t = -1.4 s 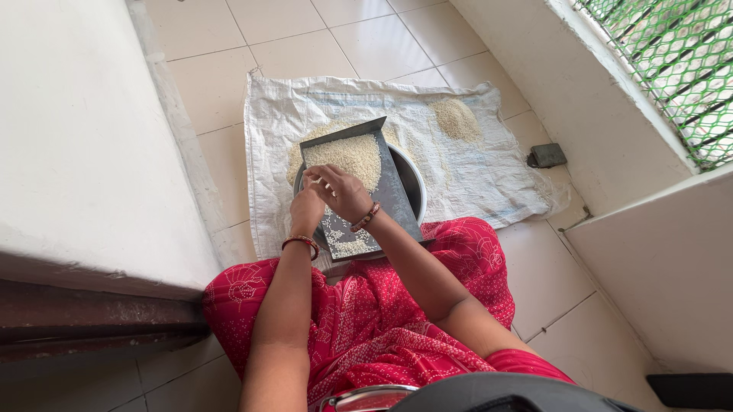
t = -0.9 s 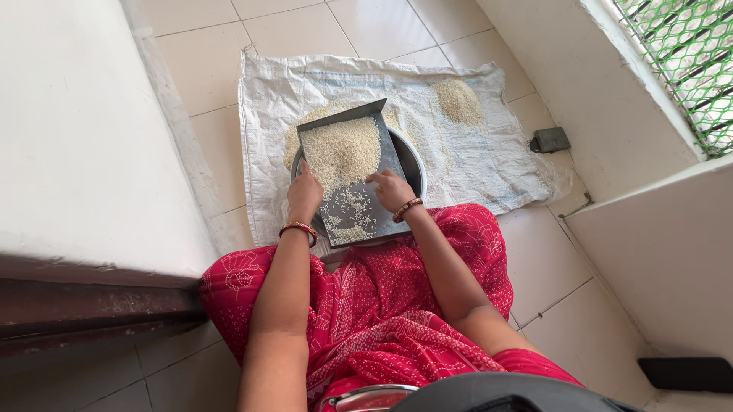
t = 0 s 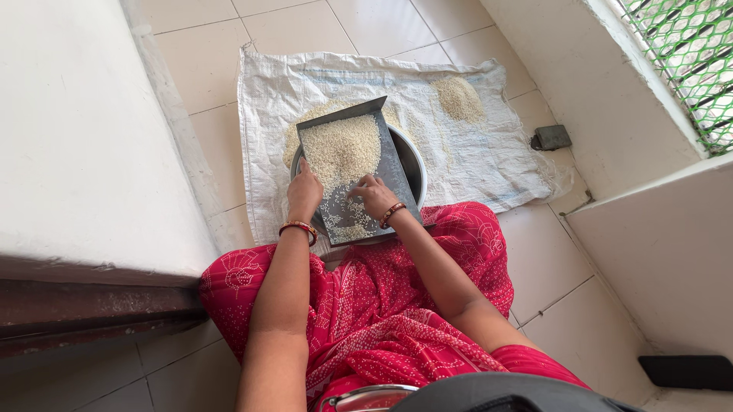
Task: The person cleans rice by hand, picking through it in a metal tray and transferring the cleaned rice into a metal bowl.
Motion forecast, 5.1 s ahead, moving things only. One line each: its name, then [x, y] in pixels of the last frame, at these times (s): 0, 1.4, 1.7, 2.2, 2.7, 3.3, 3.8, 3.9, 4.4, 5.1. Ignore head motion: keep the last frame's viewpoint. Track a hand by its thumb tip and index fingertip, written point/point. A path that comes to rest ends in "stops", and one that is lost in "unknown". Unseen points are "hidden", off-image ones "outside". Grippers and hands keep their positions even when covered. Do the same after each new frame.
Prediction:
left hand: [313, 176]/[298, 158] [314, 174]/[299, 157] [313, 175]/[299, 157] [314, 175]/[299, 158] [314, 177]/[299, 159] [314, 175]/[303, 159] [315, 164]/[303, 159] [315, 161]/[303, 160] [313, 160]/[303, 162] [310, 171]/[302, 161]
right hand: [368, 198]/[350, 196] [379, 198]/[366, 194] [375, 196]/[360, 196] [375, 205]/[361, 204] [371, 211]/[358, 200] [358, 216]/[344, 206] [336, 222]/[329, 219] [335, 217]/[326, 211] [339, 219]/[328, 216] [342, 161]/[326, 147]

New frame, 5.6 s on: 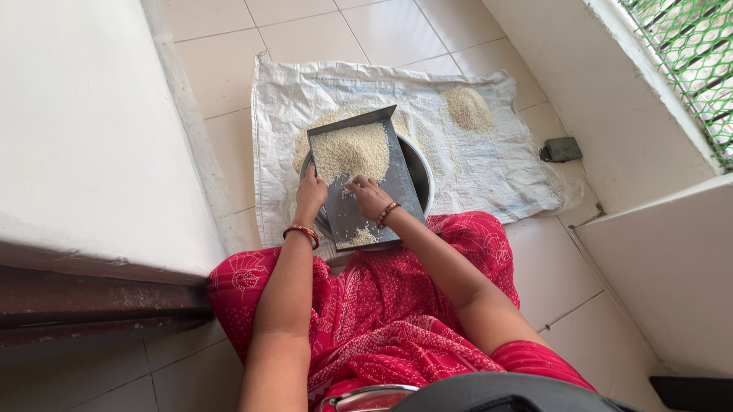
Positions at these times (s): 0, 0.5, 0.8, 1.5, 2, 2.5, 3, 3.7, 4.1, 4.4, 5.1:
right hand: [361, 199]/[346, 187] [367, 201]/[356, 193] [362, 202]/[348, 195] [375, 204]/[361, 202] [373, 210]/[364, 211] [356, 205]/[353, 204] [362, 200]/[360, 196] [368, 208]/[361, 206] [380, 209]/[370, 209] [376, 210]/[364, 209] [370, 202]/[357, 193]

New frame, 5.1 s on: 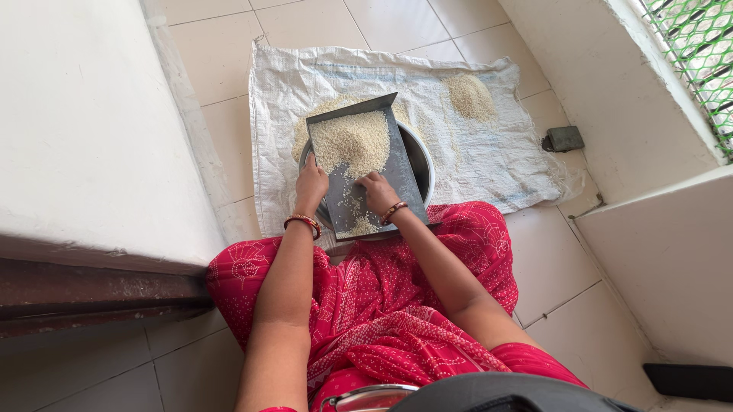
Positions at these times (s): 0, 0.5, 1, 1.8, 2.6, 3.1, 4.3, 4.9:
right hand: [370, 192]/[356, 183] [352, 200]/[344, 199] [340, 204]/[343, 199] [357, 174]/[351, 167] [367, 184]/[359, 187] [360, 195]/[348, 197] [375, 209]/[375, 207] [367, 207]/[357, 197]

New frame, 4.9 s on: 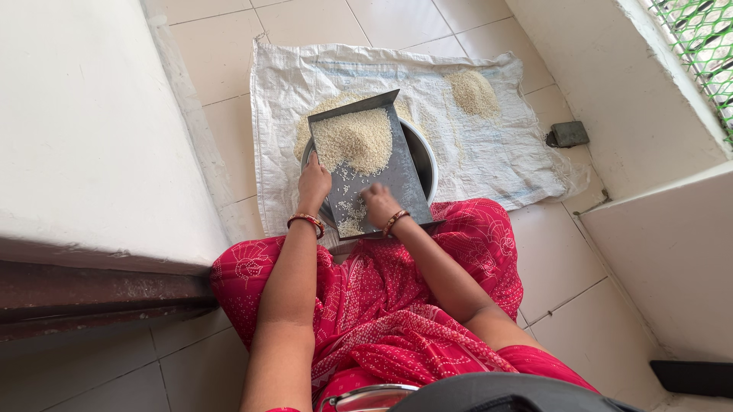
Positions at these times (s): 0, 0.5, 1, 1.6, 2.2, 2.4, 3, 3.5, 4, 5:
dark metal tray: [364, 166] [364, 166] [365, 167] [364, 167] [360, 165] [360, 165] [360, 166] [358, 166] [356, 161] [358, 142]
left hand: [321, 167]/[311, 152] [321, 166]/[311, 151] [321, 166]/[311, 152] [320, 167]/[310, 152] [399, 191]/[408, 184] [419, 212]/[420, 198] [318, 148]/[305, 142] [326, 157]/[313, 153] [326, 163]/[312, 165] [307, 167]/[307, 170]
right hand: [369, 205]/[359, 196] [356, 203]/[345, 191] [350, 184]/[335, 172] [347, 209]/[332, 206] [376, 139]/[370, 128] [372, 140]/[365, 130] [381, 168]/[373, 162] [389, 179]/[383, 175] [389, 181]/[387, 179] [380, 208]/[409, 181]

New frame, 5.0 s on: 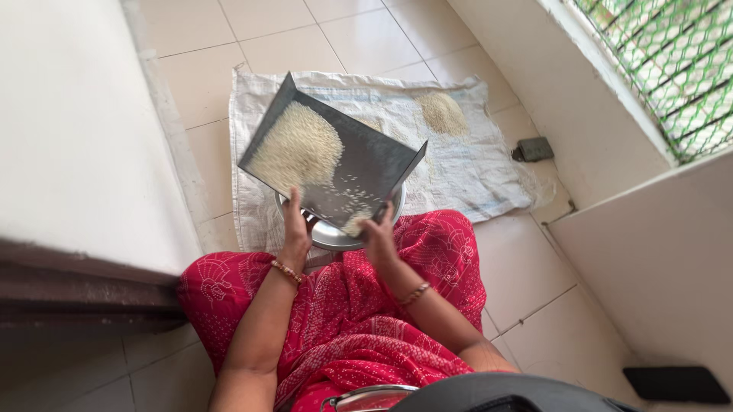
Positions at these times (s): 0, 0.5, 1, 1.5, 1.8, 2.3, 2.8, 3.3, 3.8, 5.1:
dark metal tray: [332, 160] [402, 213] [388, 220] [355, 215] [377, 213] [396, 212] [401, 208] [385, 213] [342, 215] [371, 242]
left hand: [287, 186]/[287, 189] [327, 217]/[327, 211] [319, 222]/[315, 208] [276, 214]/[283, 228] [296, 212]/[306, 200] [320, 211]/[311, 195] [321, 208]/[314, 191] [306, 207]/[308, 198] [261, 211]/[268, 205] [295, 202]/[284, 196]
right hand: [358, 223]/[385, 196] [478, 212]/[470, 193] [457, 231]/[460, 214] [431, 229]/[430, 219] [450, 217]/[444, 211] [463, 211]/[456, 207] [465, 213]/[460, 210] [453, 221]/[454, 214] [424, 230]/[417, 219] [439, 242]/[445, 239]

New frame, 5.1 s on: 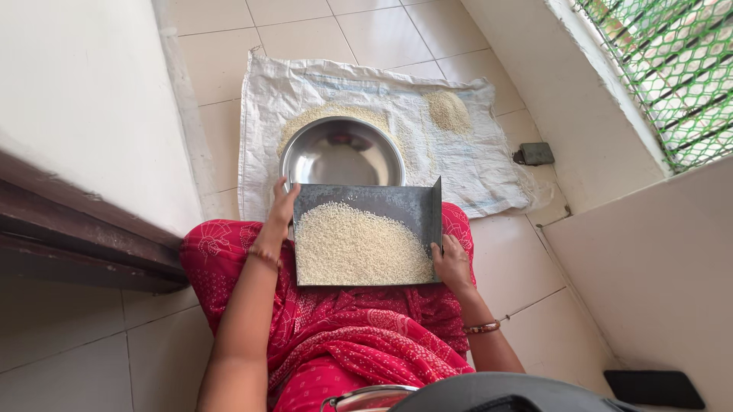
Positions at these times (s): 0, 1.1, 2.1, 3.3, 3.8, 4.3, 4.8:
dark metal tray: [368, 233] [367, 249] [376, 246] [370, 228] stops
round steel bowl: [342, 160] [360, 129] [352, 142] [347, 162] stops
left hand: [299, 187]/[288, 181] [310, 203]/[301, 187] [315, 184]/[316, 177] [306, 173]/[305, 166] [297, 167]/[306, 167] stops
right hand: [434, 243]/[441, 242] [411, 124]/[417, 132] [405, 135]/[408, 133] [376, 203]/[380, 187] [367, 195]/[368, 181] [358, 194]/[358, 184] [363, 182]/[369, 183]

